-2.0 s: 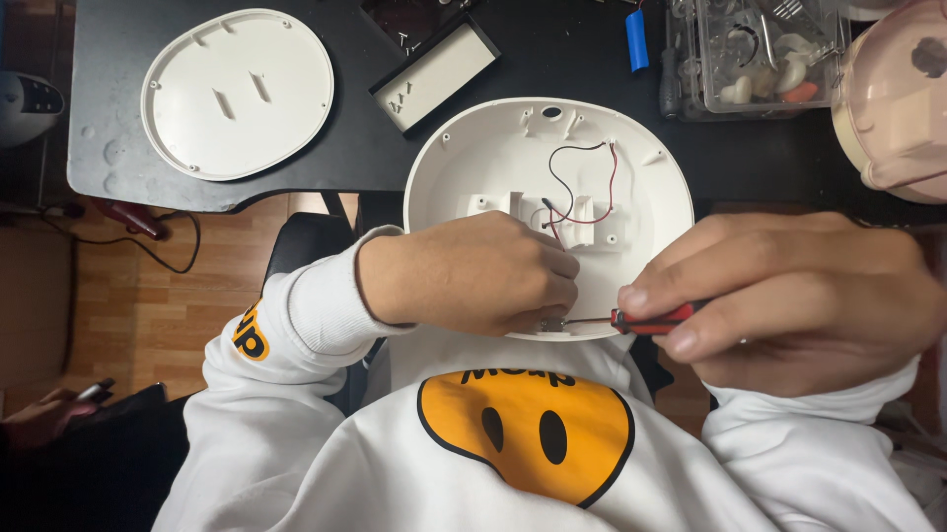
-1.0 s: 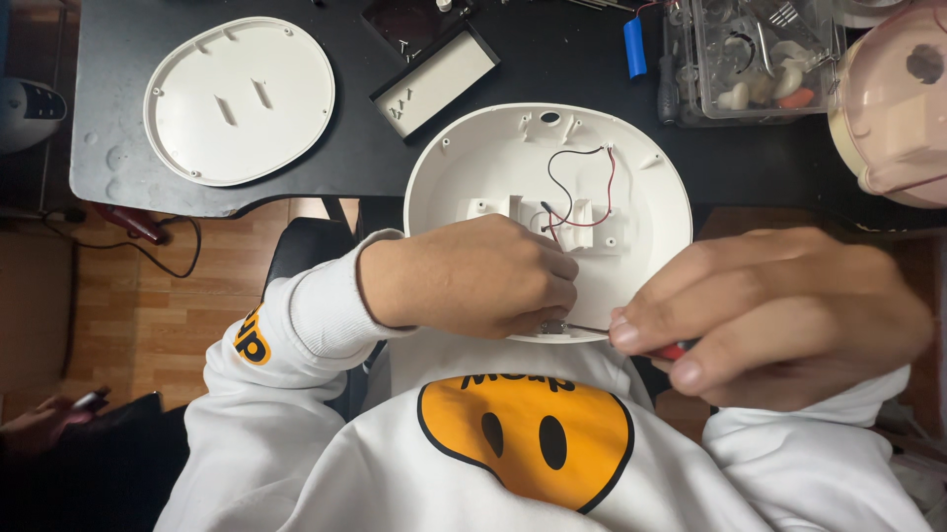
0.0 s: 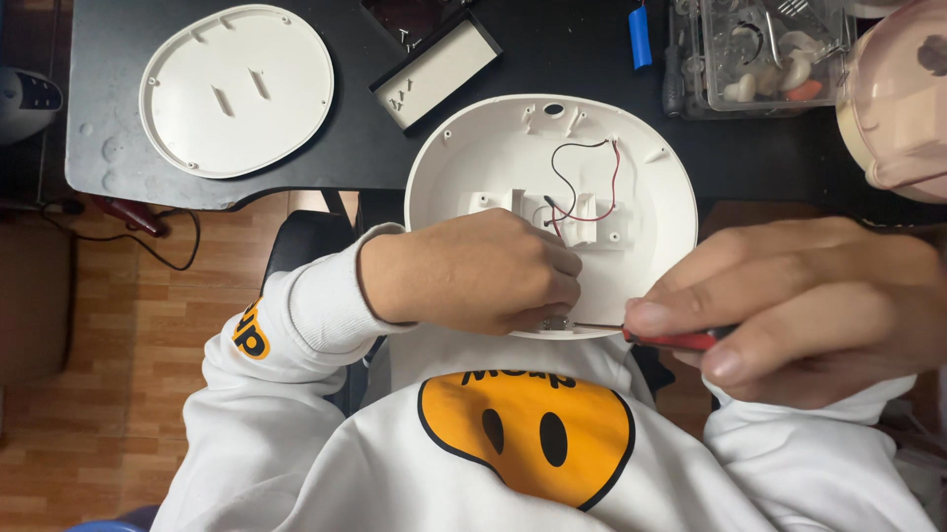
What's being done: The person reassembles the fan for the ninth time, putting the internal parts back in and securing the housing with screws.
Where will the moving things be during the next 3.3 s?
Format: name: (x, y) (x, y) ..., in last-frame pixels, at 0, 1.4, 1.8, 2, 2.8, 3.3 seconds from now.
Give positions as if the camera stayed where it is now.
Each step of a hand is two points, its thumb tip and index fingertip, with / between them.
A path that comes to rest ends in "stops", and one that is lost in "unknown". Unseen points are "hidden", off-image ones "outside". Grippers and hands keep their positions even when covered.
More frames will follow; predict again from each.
red and black screwdriver: (666, 337) (624, 292) (623, 295) (621, 307) (651, 338) (662, 330)
left hand: (559, 313)/(531, 304) (561, 310)/(526, 301) (561, 312)/(527, 303) (561, 317)/(531, 307) (566, 320)/(560, 310) (572, 323)/(563, 312)
right hand: (702, 368)/(709, 354) (621, 312)/(648, 272) (613, 321)/(647, 280) (627, 334)/(640, 304) (664, 380)/(679, 356) (703, 379)/(708, 365)

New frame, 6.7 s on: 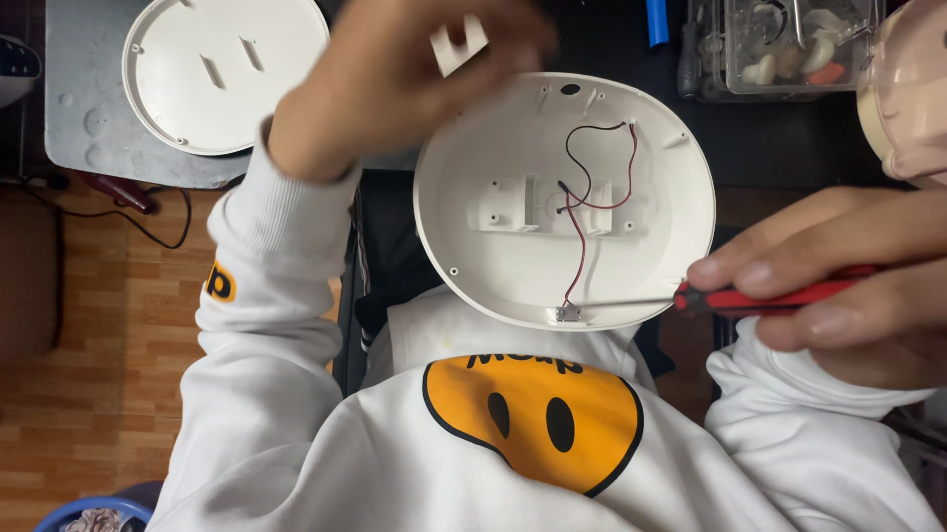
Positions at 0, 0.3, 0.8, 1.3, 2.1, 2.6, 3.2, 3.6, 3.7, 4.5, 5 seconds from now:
red and black screwdriver: (725, 300) (666, 302) (652, 303) (631, 291) (627, 292) (621, 304) (656, 289) (656, 296) (660, 294) (664, 286) (665, 295)
left hand: (533, 98)/(547, 103) (502, 353)/(519, 270) (510, 338)/(489, 291) (515, 338)/(497, 299) (527, 331)/(493, 296) (529, 331)/(505, 294) (526, 323)/(512, 289) (526, 331)/(518, 293) (526, 332)/(516, 292) (527, 328)/(512, 286) (528, 319)/(511, 284)
right hand: (809, 346)/(812, 328) (683, 338)/(699, 311) (668, 334)/(672, 309) (651, 299)/(649, 280) (645, 311)/(638, 268) (628, 343)/(638, 288) (695, 324)/(689, 301) (678, 329)/(680, 300) (684, 329)/(682, 300) (673, 316)/(692, 289) (668, 331)/(699, 283)

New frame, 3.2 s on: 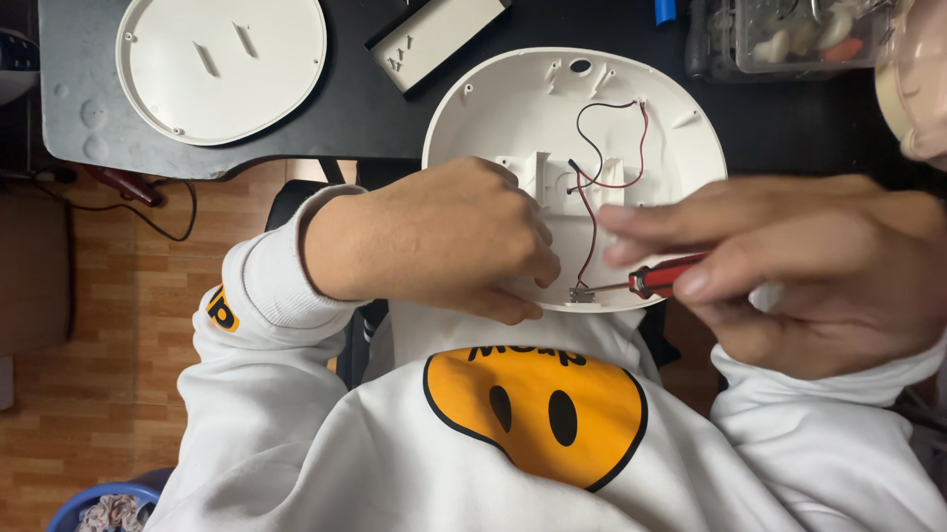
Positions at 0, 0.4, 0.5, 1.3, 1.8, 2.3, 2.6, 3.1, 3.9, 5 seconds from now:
left hand: (527, 314)/(512, 279) (526, 322)/(518, 283) (526, 322)/(516, 282) (528, 318)/(512, 276) (529, 309)/(511, 273) (529, 309)/(513, 274) (529, 317)/(513, 278) (528, 314)/(541, 275) (528, 314)/(547, 273) (525, 318)/(550, 273)
right hand: (699, 315)/(693, 290) (682, 319)/(684, 290) (688, 319)/(686, 290) (677, 306)/(697, 278) (671, 322)/(704, 272) (705, 340)/(705, 270) (687, 298)/(691, 269) (670, 301)/(704, 269) (672, 329)/(711, 263) (642, 320)/(711, 274)

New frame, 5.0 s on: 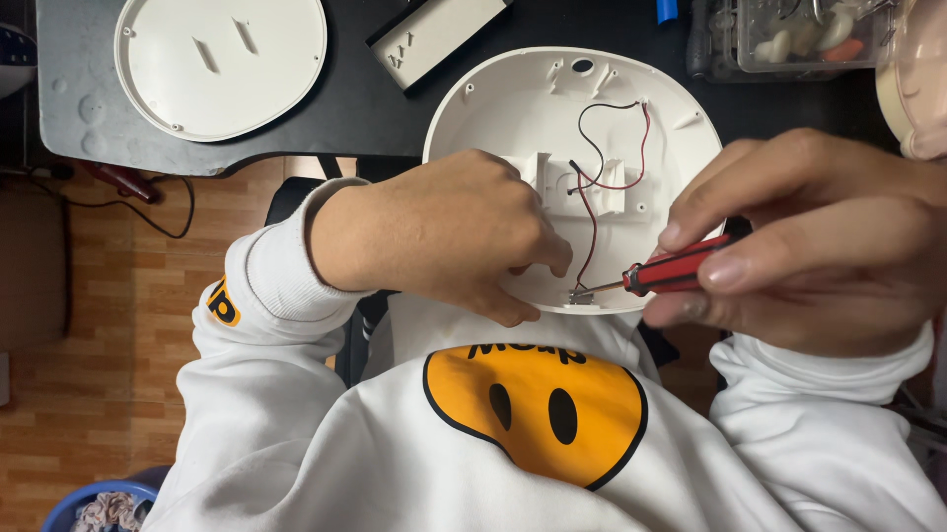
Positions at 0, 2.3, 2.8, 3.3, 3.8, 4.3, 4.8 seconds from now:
red and black screwdriver: (663, 272) (821, 233) (830, 223) (724, 245) (626, 266) (785, 153) (807, 166)
small charging board with red wires: (580, 296) (580, 296) (580, 296) (580, 296) (577, 298) (722, 133) (872, 64)
right hand: (645, 319)/(715, 273) (896, 183)/(795, 193) (935, 151)/(831, 167) (678, 219)/(634, 189) (615, 269)/(606, 274) (691, 119)/(694, 129) (927, 69)/(885, 65)

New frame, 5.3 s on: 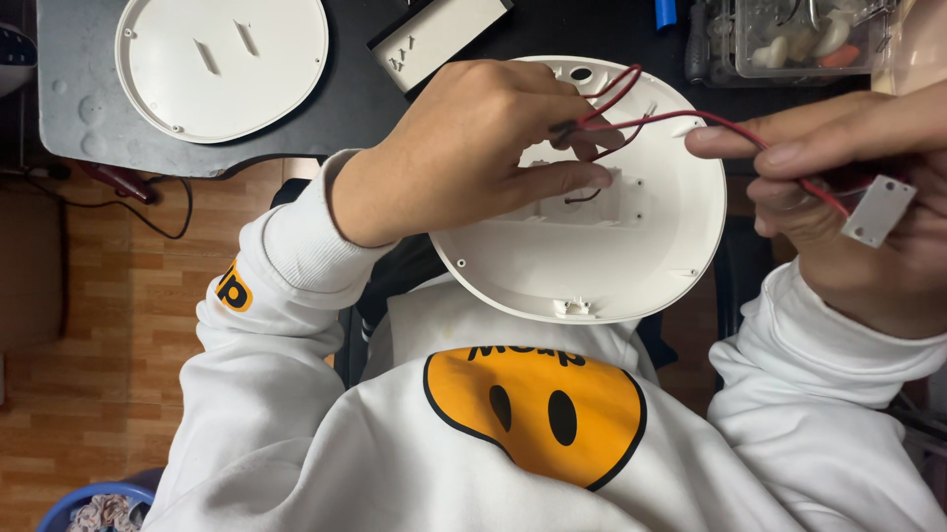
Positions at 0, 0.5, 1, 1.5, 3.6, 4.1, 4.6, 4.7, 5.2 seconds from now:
red and black screwdriver: (836, 185) hidden hidden hidden hidden hidden (749, 20) (740, 80) (642, 176)
small charging board with red wires: (876, 210) (899, 14) hidden hidden hidden hidden hidden hidden hidden
thin motor wire with white connector: (607, 154) (580, 166) (568, 162) (580, 174) (580, 212) (578, 210) (575, 183) (579, 174) (594, 177)
left hand: (605, 174)/(598, 146) (551, 162)/(611, 135) (536, 154)/(554, 147) (572, 184)/(562, 161) (544, 193)/(554, 209) (547, 189)/(552, 208) (564, 206)/(558, 169) (561, 233)/(559, 163) (530, 214)/(519, 165)
right hand: (749, 164)/(766, 183) (909, 48)/(823, 60) outside/(892, 91) outside/(901, 95) unknown

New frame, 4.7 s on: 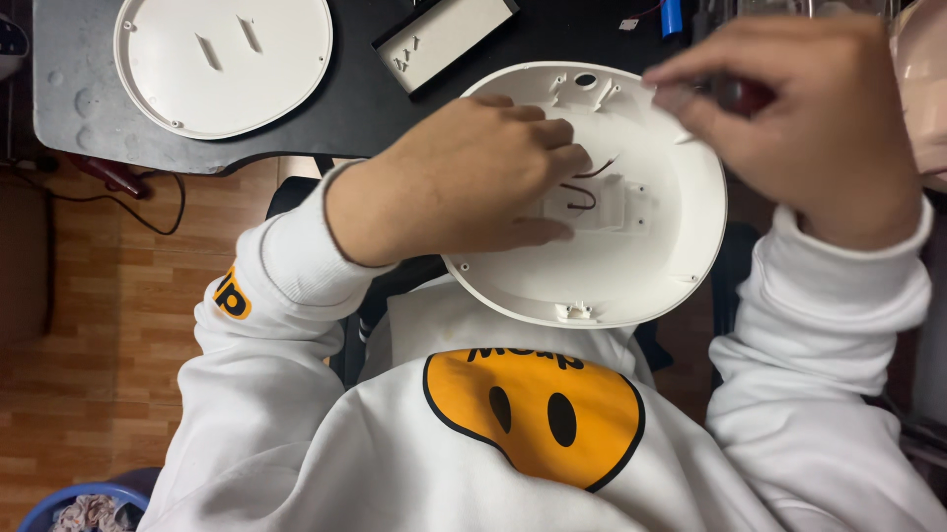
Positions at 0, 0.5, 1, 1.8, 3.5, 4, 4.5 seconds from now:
red and black screwdriver: (744, 96) (646, 186) (652, 160) (644, 175) hidden hidden hidden
white oval fan base housing: (583, 195) (578, 190) (576, 187) (573, 167) (595, 51) (634, 22) (677, 31)
thin motor wire with white connector: (584, 183) (598, 187) (613, 164) (570, 117) stops
white fan head with grille and bracket: hidden hidden hidden (485, 269) (532, 206) stops
left hand: (565, 241)/(565, 172) (534, 221)/(525, 173) (539, 224)/(517, 168) (542, 197)/(512, 154) (497, 85)/(544, 19) unknown
right hand: (646, 88)/(654, 81) (614, 196)/(606, 190) (640, 176)/(607, 172) (597, 207)/(596, 148) (656, 111)/(686, 89) (705, 1)/(724, 36) unknown

